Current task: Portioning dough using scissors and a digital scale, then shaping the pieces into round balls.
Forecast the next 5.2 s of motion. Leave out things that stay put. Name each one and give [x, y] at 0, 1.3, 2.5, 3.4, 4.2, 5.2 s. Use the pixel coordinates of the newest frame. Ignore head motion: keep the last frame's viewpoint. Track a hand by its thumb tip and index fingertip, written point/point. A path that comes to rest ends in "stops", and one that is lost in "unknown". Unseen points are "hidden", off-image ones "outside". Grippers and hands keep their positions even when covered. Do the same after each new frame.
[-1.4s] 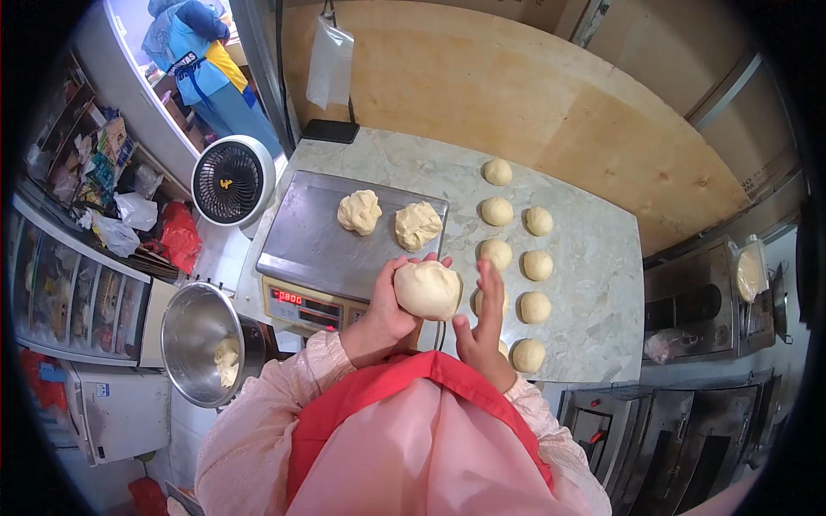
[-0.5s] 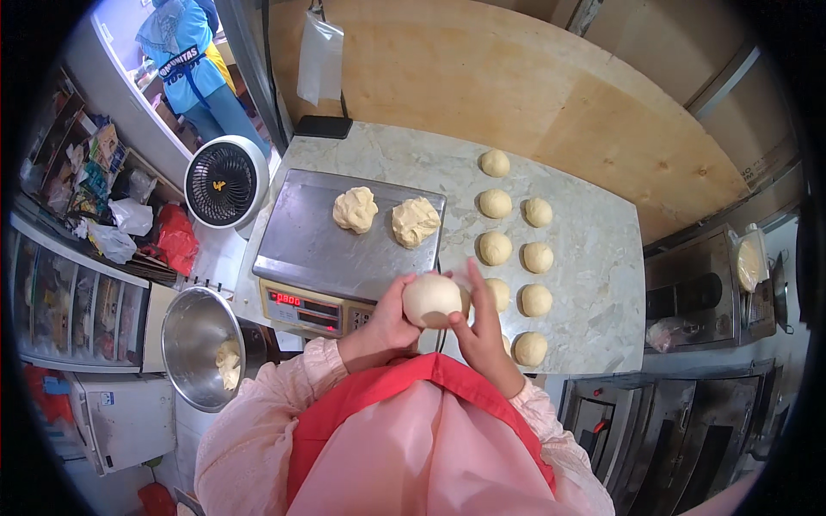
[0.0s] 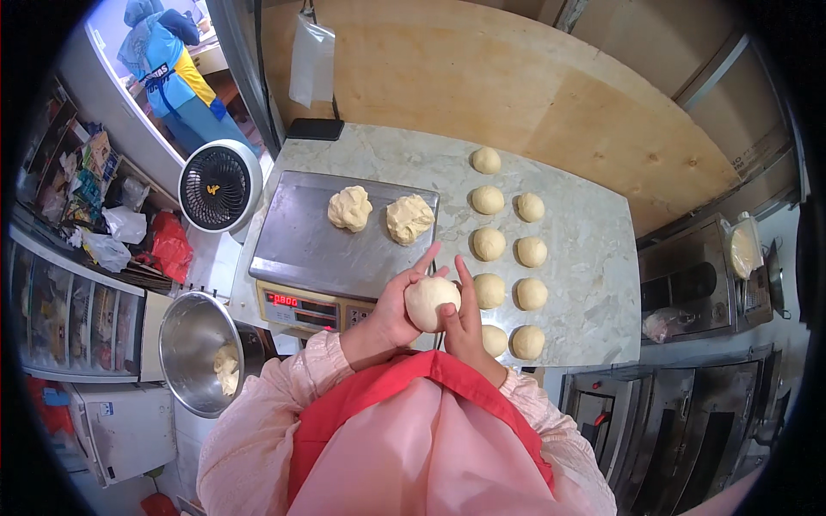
smooth pale dough ball: [432, 303] [448, 303] [433, 279] [428, 259] [418, 262] [447, 306]
left hand: [416, 271]/[439, 256] [426, 259]/[448, 258] [413, 255]/[433, 245] [410, 246]/[435, 235] [386, 240]/[419, 227] [429, 272]/[436, 252]
right hand: [450, 303]/[462, 260] [442, 316]/[472, 252] [439, 325]/[482, 262] [418, 333]/[451, 280] [449, 310]/[484, 261] [465, 287]/[448, 274]

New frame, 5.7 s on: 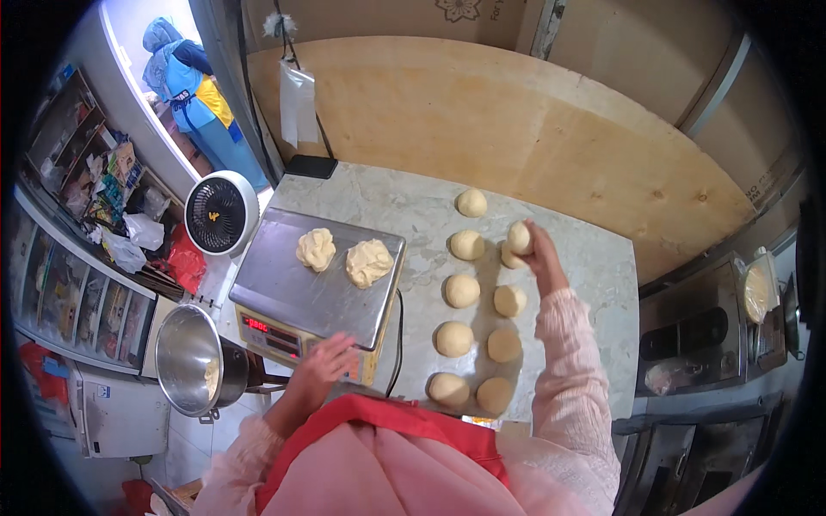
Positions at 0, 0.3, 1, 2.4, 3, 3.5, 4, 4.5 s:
smooth pale dough ball: [520, 237] [518, 214] [507, 215] stops
pale dough portion: [315, 249] [315, 249] [315, 249] [293, 218] [404, 342] [351, 338] [390, 342] [369, 330]
left hand: [319, 350]/[343, 337] [299, 398]/[312, 390] [311, 373]/[325, 367] [287, 216]/[288, 192] [392, 352]/[393, 308] [331, 298]/[340, 310] [353, 334]/[372, 309] [350, 302]/[360, 301]
right hand: [527, 220]/[519, 224] [519, 197]/[520, 201] [499, 223]/[502, 204] [403, 382]/[393, 346] [406, 342]/[439, 312] [389, 344]/[397, 308] [386, 343]/[392, 321] [382, 351]/[414, 310]

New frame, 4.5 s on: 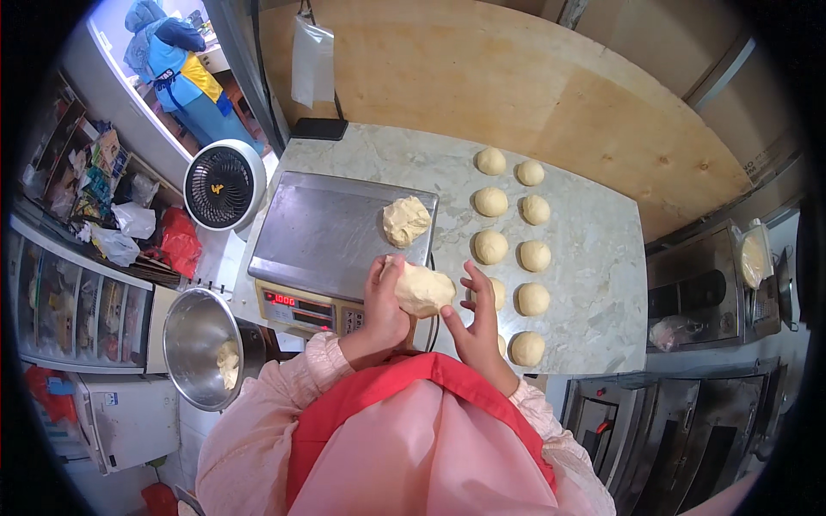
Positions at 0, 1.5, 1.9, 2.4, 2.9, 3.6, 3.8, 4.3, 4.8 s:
pale dough portion: [421, 289] [439, 285] [443, 292] [426, 278] [444, 302] [429, 288] [435, 296] [448, 304] [444, 284]
left hand: [397, 261]/[406, 260] [420, 260]/[430, 258] [419, 257]/[446, 263] [391, 243]/[426, 244] [438, 272]/[466, 271] [422, 275]/[443, 251] [423, 267]/[448, 249] [443, 262]/[472, 263] [426, 265]/[453, 255]
right hand: [437, 310]/[465, 265] [421, 316]/[472, 257] [431, 316]/[474, 247] [433, 314]/[474, 259] [444, 288]/[457, 244] [428, 316]/[468, 258] [430, 303]/[472, 250] [445, 295]/[462, 243] [451, 313]/[491, 263]

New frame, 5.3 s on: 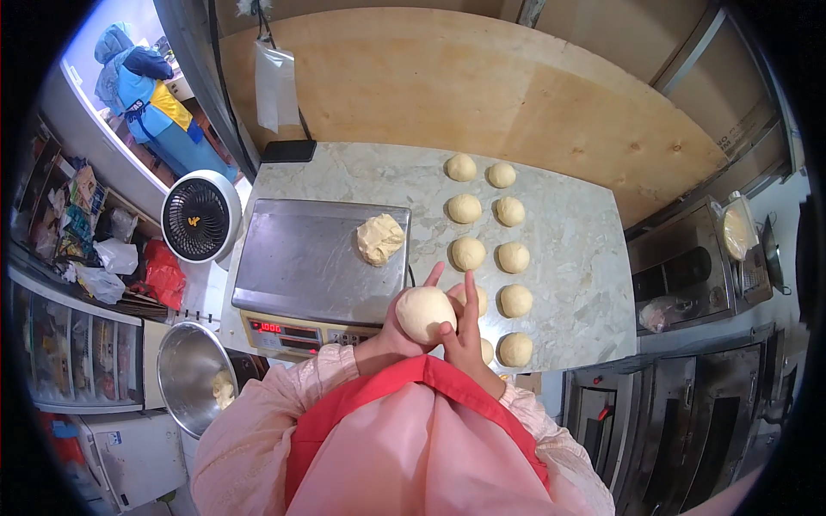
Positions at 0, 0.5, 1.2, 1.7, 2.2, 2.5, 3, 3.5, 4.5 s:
pale dough portion: [426, 315] [422, 295] [436, 306] [440, 320] [447, 310] [468, 323] [555, 342] [548, 348] [551, 347]
left hand: [413, 282]/[439, 267] [401, 272]/[436, 251] [420, 270]/[443, 265] [430, 284]/[458, 282] [431, 282]/[456, 273] [456, 297]/[472, 284] [451, 324]/[455, 299] [442, 334]/[454, 322] [390, 255]/[395, 220]
right hand: [440, 323]/[470, 276] [444, 337]/[482, 287] [437, 313]/[448, 279] [437, 318]/[449, 280] [455, 333]/[498, 290] [477, 326]/[495, 292] [562, 332]/[559, 330] [548, 341]/[559, 329] [535, 337]/[549, 318]

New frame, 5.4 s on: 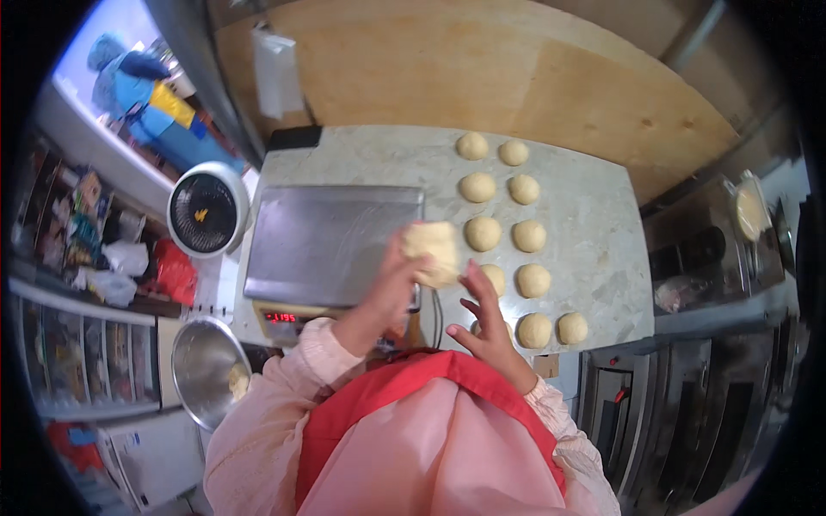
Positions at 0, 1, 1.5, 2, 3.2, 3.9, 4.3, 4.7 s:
lumpy pale dough portion: [430, 253] [424, 316] [400, 341] [398, 342] [396, 274] [396, 272] [465, 223] [488, 247]
left hand: [429, 258]/[420, 225] [402, 292]/[418, 292] [375, 315]/[408, 316] [361, 321]/[390, 318] [401, 329]/[402, 306] [421, 333]/[432, 325] [419, 333]/[430, 327] [413, 352]/[418, 337]
right hand: [447, 330]/[467, 274] [432, 290]/[430, 257] [410, 227]/[418, 198] [421, 310]/[407, 290] [411, 292]/[421, 237] [394, 290]/[383, 258] [478, 212]/[459, 212] [505, 239]/[484, 234]

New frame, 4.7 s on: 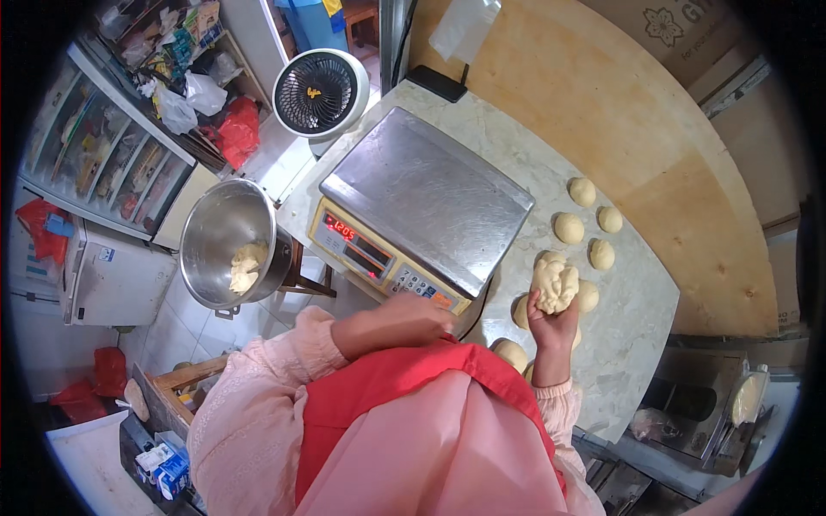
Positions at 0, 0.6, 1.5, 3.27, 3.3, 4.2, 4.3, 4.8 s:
lumpy pale dough portion: [555, 283] [502, 301] [483, 257] [477, 297] [478, 295] [506, 272] [523, 279] [537, 301]
left hand: [446, 333]/[456, 322] [403, 327]/[420, 305] [410, 334]/[421, 309] [463, 259]/[502, 257] [465, 261]/[504, 255] [486, 227]/[509, 245] [503, 247]/[522, 258] [519, 270]/[526, 248]
right hand: [571, 285]/[557, 269] [526, 296]/[503, 285] [497, 273]/[543, 231] [469, 330]/[507, 279] [478, 332]/[521, 279] [555, 319]/[561, 287] [550, 326]/[551, 284] [544, 306]/[576, 289]

